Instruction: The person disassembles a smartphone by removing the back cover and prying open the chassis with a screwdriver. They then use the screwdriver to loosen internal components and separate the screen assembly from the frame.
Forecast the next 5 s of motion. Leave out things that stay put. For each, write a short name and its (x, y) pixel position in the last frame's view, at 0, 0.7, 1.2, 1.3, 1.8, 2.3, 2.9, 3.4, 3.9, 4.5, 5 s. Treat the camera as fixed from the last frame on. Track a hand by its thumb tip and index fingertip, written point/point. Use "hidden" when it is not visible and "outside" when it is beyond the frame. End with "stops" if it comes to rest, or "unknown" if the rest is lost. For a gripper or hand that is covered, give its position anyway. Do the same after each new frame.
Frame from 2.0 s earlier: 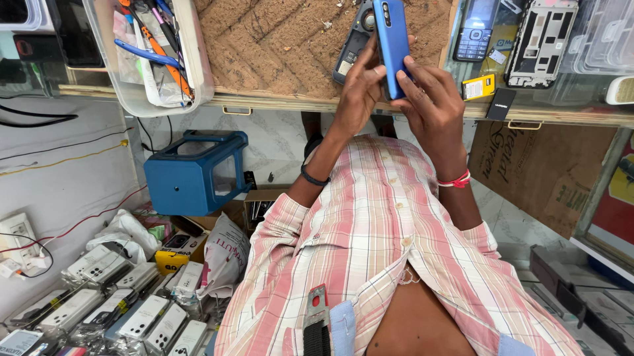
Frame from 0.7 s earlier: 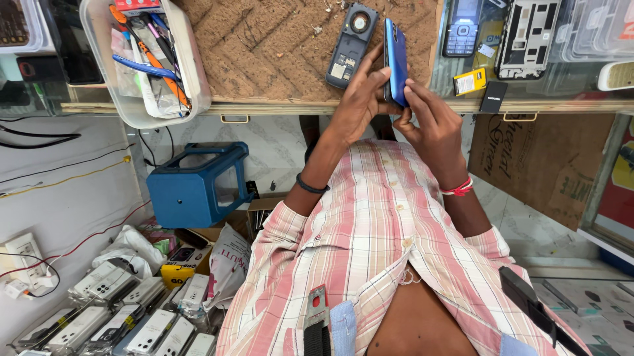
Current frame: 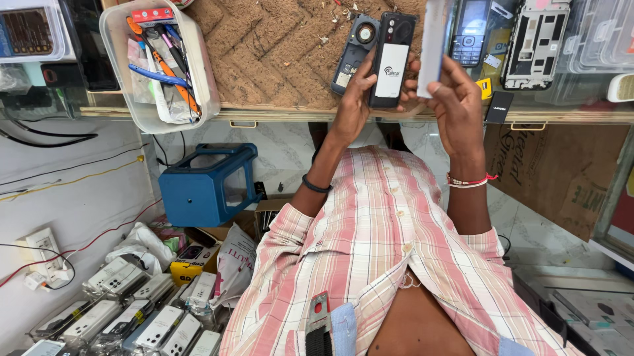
black phone body with white battery: (392, 60) (386, 63) (382, 63) (381, 62) (381, 59) (286, 50) (307, 19) (324, 12) outside outside (361, 5)
blue back cover with white inside: (433, 46) (438, 46) (432, 50) (432, 49) (427, 51) (455, 32) stops
purple and black screwdriver: (174, 53) (174, 53) (174, 53) (174, 53) (174, 53) (174, 53) (174, 53) (174, 53) (174, 53) outside outside
left hand: (372, 77)/(383, 43) (358, 74)/(375, 46) (350, 72)/(373, 42) (348, 72)/(371, 42) (350, 69)/(374, 36) (269, 65)/(284, 33) (284, 32)/(304, 2) (308, 18)/outside (324, 33)/(329, 8) (353, 30)/(351, 6) (336, 27)/(351, 5)
right hand: (432, 83)/(429, 53) (441, 67)/(433, 54) (459, 65)/(432, 57) (459, 64)/(433, 56) (440, 62)/(439, 61) (493, 63)/(481, 70) (370, 93)/(402, 52) (407, 55)/(416, 34) (247, 54)/(232, 39) outside outside

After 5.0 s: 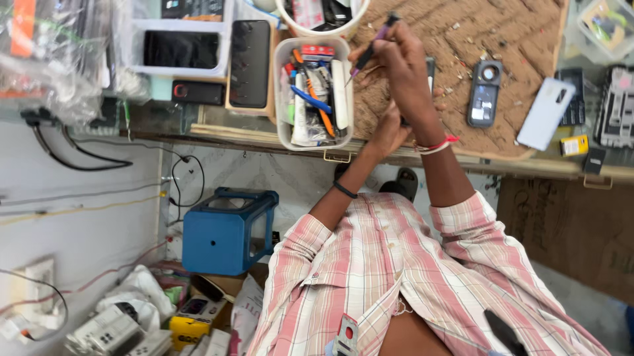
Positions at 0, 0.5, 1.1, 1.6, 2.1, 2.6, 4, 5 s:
black phone body with white battery: (429, 81) (434, 92) (435, 92) (422, 89) (432, 89) (437, 92) stops
blue back cover with white inside: (546, 114) (564, 114) (586, 115) (528, 123) (518, 58) stops
purple and black screwdriver: (371, 49) (583, 101) (583, 120) (513, 128) (545, 81) (524, 58) (507, 55) (501, 45)
left hand: (408, 95)/(417, 80) (426, 95)/(438, 75) (432, 95)/(434, 75) (406, 91)/(425, 70) (425, 81)/(436, 70) (425, 83)/(428, 57) stops
right hand: (379, 39)/(376, 43) (561, 108)/(559, 107) (537, 136)/(577, 111) (476, 148)/(498, 125) (519, 78)/(520, 77) (492, 66)/(539, 41) (479, 63)/(497, 56) (476, 51)/(506, 43)

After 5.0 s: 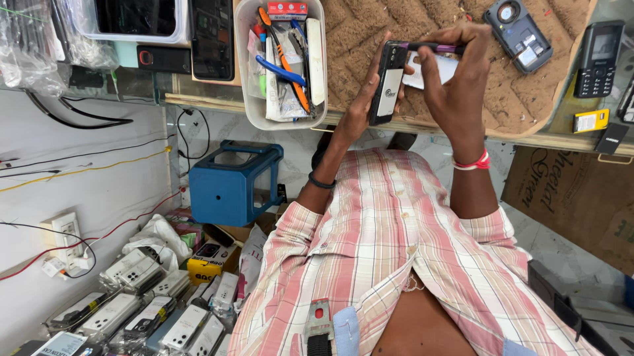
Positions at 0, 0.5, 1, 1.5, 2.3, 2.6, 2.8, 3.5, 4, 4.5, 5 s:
black phone body with white battery: (388, 84) (390, 85) (390, 84) (391, 83) (391, 84) (391, 84) (391, 84) (386, 84) (412, 95) (401, 91) (391, 91)
purple and black screwdriver: (436, 47) (439, 50) (440, 48) (443, 49) (445, 50) (445, 53) (445, 50) (479, 76) (479, 88) (498, 91) (469, 82)
left hand: (372, 77)/(382, 37) (377, 79)/(387, 38) (383, 80)/(385, 35) (386, 80)/(387, 35) (387, 78)/(387, 35) (388, 77)/(387, 35) (387, 78)/(388, 36) (385, 79)/(403, 63) (418, 91)/(432, 73) (388, 80)/(418, 64) (373, 72)/(410, 73)
right hand: (420, 46)/(449, 41) (426, 50)/(448, 40) (434, 48)/(460, 46) (432, 56)/(461, 45) (437, 53)/(463, 43) (436, 53)/(461, 42) (429, 51)/(458, 43) (476, 67)/(502, 63) (472, 84)/(499, 76) (492, 84)/(530, 72) (460, 80)/(498, 66)

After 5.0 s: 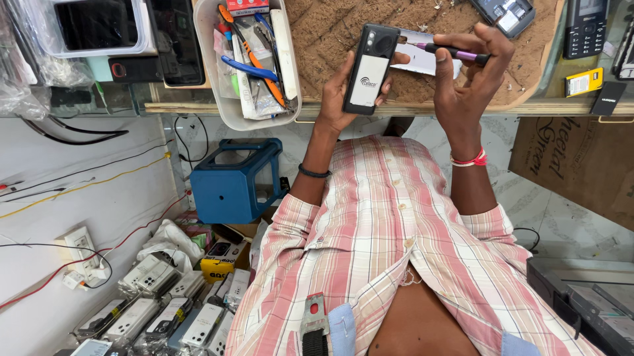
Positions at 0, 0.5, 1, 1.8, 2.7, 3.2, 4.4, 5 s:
black phone body with white battery: (371, 70) (370, 74) (359, 51) (358, 54) (359, 54) (358, 55) (358, 56) (380, 30)
purple and black screwdriver: (448, 51) (458, 57) (410, 76) (389, 105) (392, 103) (386, 105) (391, 101) (420, 84)
left hand: (349, 52)/(389, 48) (347, 57)/(389, 47) (327, 42)/(371, 17) (332, 45)/(366, 24) (325, 48)/(370, 29) (325, 52)/(367, 31) (329, 51)/(372, 33) (347, 21)/outside
right hand: (438, 50)/(475, 30) (445, 55)/(488, 35) (400, 78)/(424, 59) (379, 105)/(393, 94) (379, 107)/(392, 98) (375, 107)/(396, 96) (382, 105)/(405, 87) (405, 86)/(439, 71)

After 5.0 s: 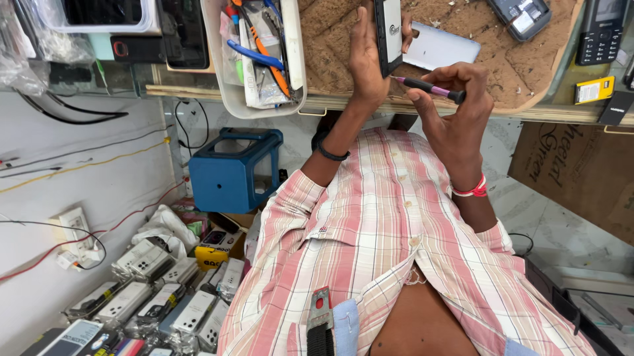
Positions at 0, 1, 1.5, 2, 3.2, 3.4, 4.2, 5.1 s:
black phone body with white battery: (389, 30) (424, 6) outside outside (415, 23) (414, 25) (418, 30) (425, 33)
purple and black screwdriver: (426, 87) (485, 50) (501, 42) (516, 38) (490, 49) (479, 54) (465, 48) (486, 53)
left hand: (357, 19)/outside outside outside outside outside (387, 2)/outside (400, 9)/(445, 5) (410, 11)/outside
right hand: (411, 88)/(446, 75) (471, 47)/(506, 39) (490, 38)/(524, 30) (519, 29)/(539, 29) (484, 46)/(514, 46) (474, 50)/(504, 45) (450, 48)/(475, 42) (474, 42)/(505, 45)

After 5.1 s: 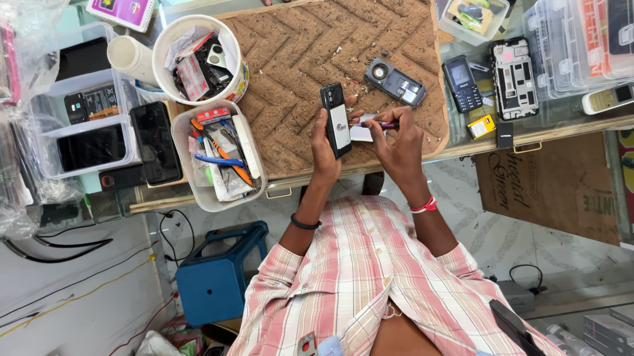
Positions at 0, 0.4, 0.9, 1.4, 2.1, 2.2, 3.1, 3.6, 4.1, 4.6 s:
black phone body with white battery: (337, 121) (331, 121) (328, 120) (325, 119) (331, 117) (331, 117) (329, 116) (318, 132) (318, 138) (318, 138)
purple and black screwdriver: (378, 125) (369, 125) (365, 120) (362, 119) (368, 121) (370, 119) (374, 116) (367, 128) (367, 129) (361, 130)
left hand: (320, 111)/(341, 95) (315, 111)/(336, 97) (313, 111)/(329, 96) (313, 113)/(323, 94) (318, 109)/(330, 91) (318, 110)/(330, 91) (312, 111)/(329, 93) (298, 132)/(319, 110) (297, 139)/(318, 116) (298, 138)/(318, 114)
right hand: (368, 120)/(388, 117) (360, 123)/(378, 118) (355, 122)/(377, 115) (356, 124)/(370, 113) (366, 126)/(379, 113) (362, 124)/(381, 113) (366, 130)/(383, 110) (362, 133)/(374, 119) (363, 134)/(378, 123) (353, 135)/(369, 121)

